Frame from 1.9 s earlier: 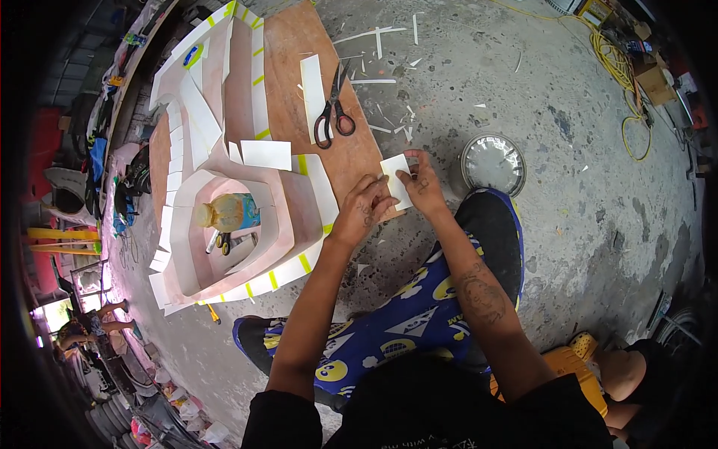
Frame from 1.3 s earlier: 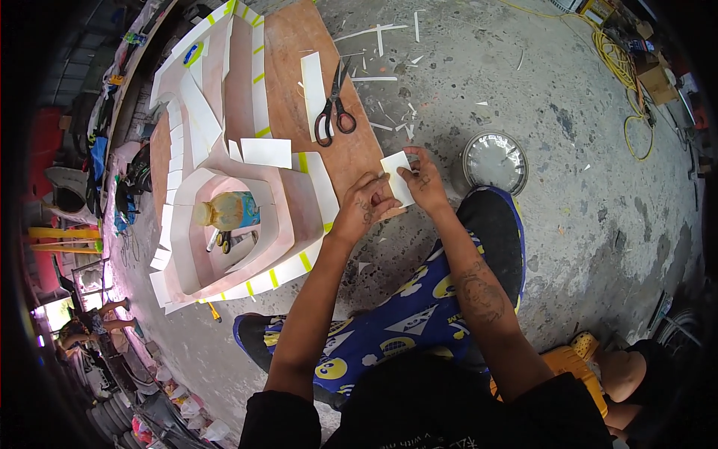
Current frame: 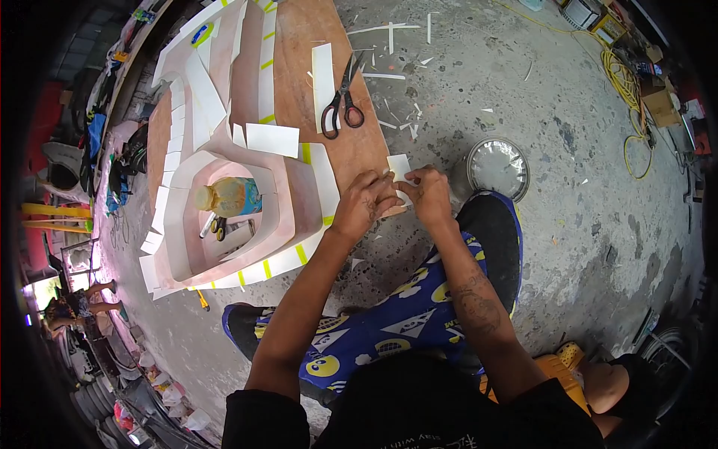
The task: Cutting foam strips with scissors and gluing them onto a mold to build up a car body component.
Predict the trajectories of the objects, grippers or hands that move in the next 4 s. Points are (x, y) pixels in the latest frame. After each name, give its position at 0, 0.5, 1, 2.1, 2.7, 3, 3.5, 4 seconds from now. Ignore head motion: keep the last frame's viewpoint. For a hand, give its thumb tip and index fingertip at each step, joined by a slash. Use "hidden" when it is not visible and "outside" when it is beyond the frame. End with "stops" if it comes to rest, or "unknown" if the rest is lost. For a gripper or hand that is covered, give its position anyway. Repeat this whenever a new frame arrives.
short white foam strip: (399, 176) (396, 179) (398, 183) (400, 187) (403, 186) (410, 173) (409, 217) (371, 287)
left hand: (392, 198)/(393, 172) (393, 199)/(393, 174) (393, 200)/(393, 177) (397, 199)/(394, 174) (400, 198)/(396, 170) (405, 196)/(397, 171) (388, 242)/(372, 207) (364, 294)/(356, 267)
right hand: (399, 186)/(411, 177) (397, 185)/(406, 177) (398, 185)/(404, 181) (402, 188)/(404, 186) (402, 173)/(407, 177) (412, 167)/(410, 168) (423, 213)/(414, 199) (393, 287)/(380, 259)

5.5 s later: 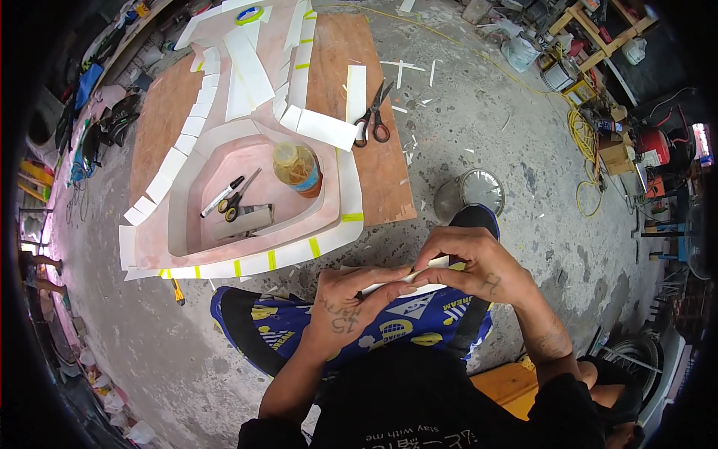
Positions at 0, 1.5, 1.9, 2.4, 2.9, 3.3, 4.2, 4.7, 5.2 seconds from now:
short white foam strip: (411, 281) (387, 249) (398, 220) (399, 207) (394, 192) (385, 170) (364, 170) (360, 173) (352, 164)
left hand: (401, 288)/(406, 268) (355, 268)/(350, 247) (383, 243)/(367, 210) (412, 232)/(386, 216) (398, 214)/(378, 214) (389, 183)/(372, 192) (355, 206)/(348, 202) (355, 201)/(347, 196) (346, 190)/(343, 188)
right hand: (423, 278)/(421, 262) (476, 185)/(483, 153) (485, 194)/(475, 186) (513, 220)/(500, 219) (543, 193)/(532, 195) (426, 115)/(410, 109) (364, 165)/(352, 163) (358, 166)/(347, 160) (349, 157)/(339, 148)

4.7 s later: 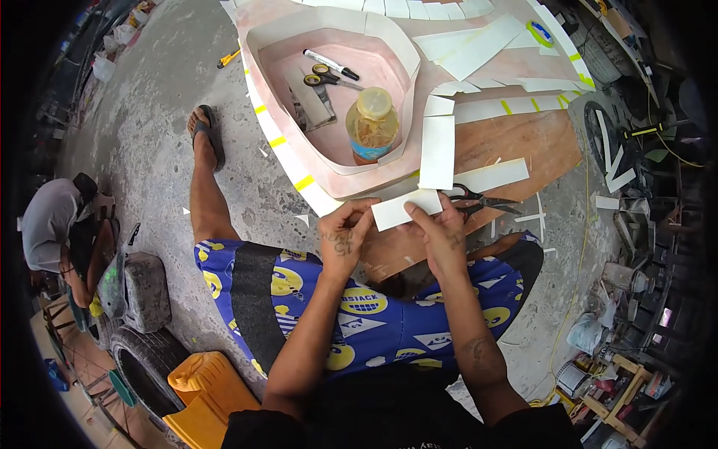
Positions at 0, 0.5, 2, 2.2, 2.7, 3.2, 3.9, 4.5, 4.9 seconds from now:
short white foam strip: (406, 209) (412, 196) (415, 197) (412, 196) (420, 199) (425, 203) (419, 201) stops
left hand: (373, 213)/(376, 202) (381, 199)/(383, 194) (379, 201)/(383, 198) (378, 201)/(380, 196) (383, 203)/(386, 197) (384, 205)/(387, 200) (379, 205)/(384, 202) stops
right hand: (412, 205)/(417, 189) (419, 191)/(427, 176) (434, 186)/(436, 176) (433, 184)/(435, 172) (435, 185)/(446, 169) (445, 190)/(460, 179) (437, 194)/(449, 180) (441, 187)/(461, 175) (438, 186)/(456, 175)

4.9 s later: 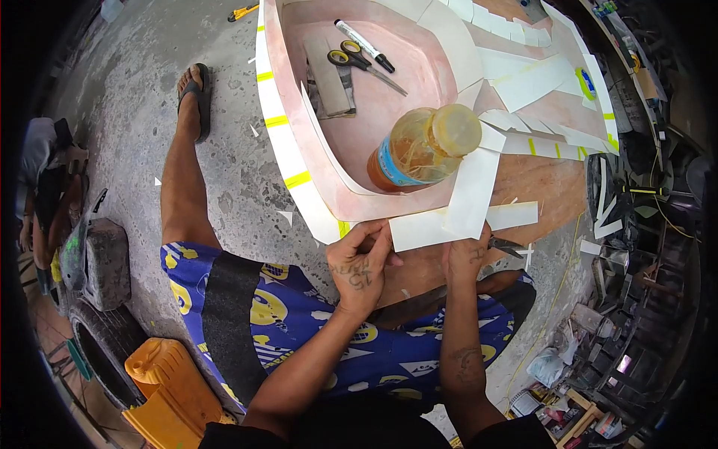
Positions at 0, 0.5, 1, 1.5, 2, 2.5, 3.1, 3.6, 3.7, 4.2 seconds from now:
short white foam strip: (426, 228) (427, 228) (420, 222) stops
right hand: (450, 214)/(469, 205) (454, 213)/(458, 207) (450, 207)/(448, 201) (440, 210)/(453, 200) (436, 210)/(455, 198) (443, 208)/(448, 199) (445, 205)/(446, 199) stops

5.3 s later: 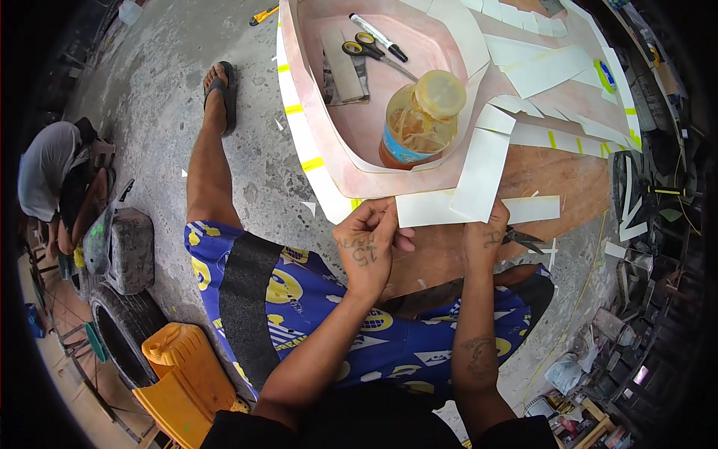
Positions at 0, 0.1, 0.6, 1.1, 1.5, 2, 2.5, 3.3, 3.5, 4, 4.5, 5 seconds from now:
short white foam strip: (433, 208) (433, 207) (433, 207) (427, 202) (424, 192) (427, 196) (422, 202) (427, 195) (428, 195) (429, 194) (434, 194) (430, 200)
left hand: (395, 203)/(401, 202) (395, 202)/(401, 204) (394, 200)/(401, 207) (386, 201)/(380, 217) (382, 201)/(370, 175) (384, 197)/(339, 169) (390, 195)/(313, 164) (396, 191)/(322, 155) (392, 190)/(322, 155) (399, 191)/(325, 155) (390, 190)/(320, 155) (389, 193)/(319, 153)
right hand: (466, 191)/(464, 189) (466, 191)/(464, 189) (465, 191)/(464, 187) (461, 187)/(460, 181) (454, 183)/(457, 174) (420, 222)/(405, 207) (420, 243)/(437, 214) (416, 213)/(403, 181) (416, 212)/(405, 179) (422, 206)/(406, 180) (464, 224)/(472, 208) (458, 183)/(458, 173)

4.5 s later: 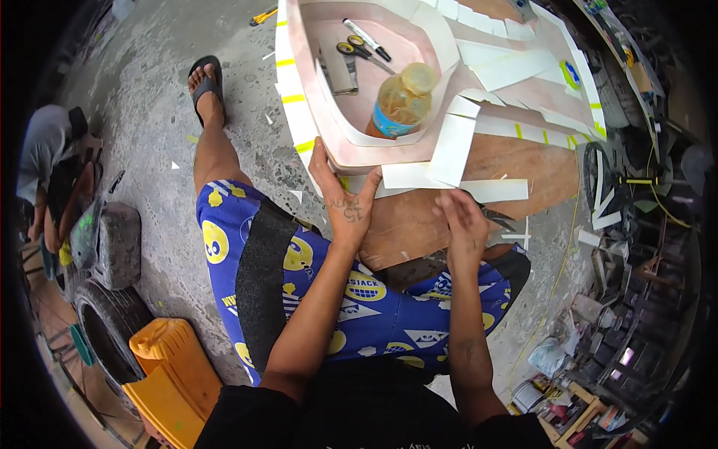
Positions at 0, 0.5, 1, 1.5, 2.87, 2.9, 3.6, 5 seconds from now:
right hand: (442, 200)/(448, 187) (435, 168)/(434, 160) (438, 166)/(439, 162) (434, 165)/(437, 157) (439, 165)/(446, 152) (437, 166)/(445, 152) (432, 170)/(445, 152) (439, 158)/(438, 143)

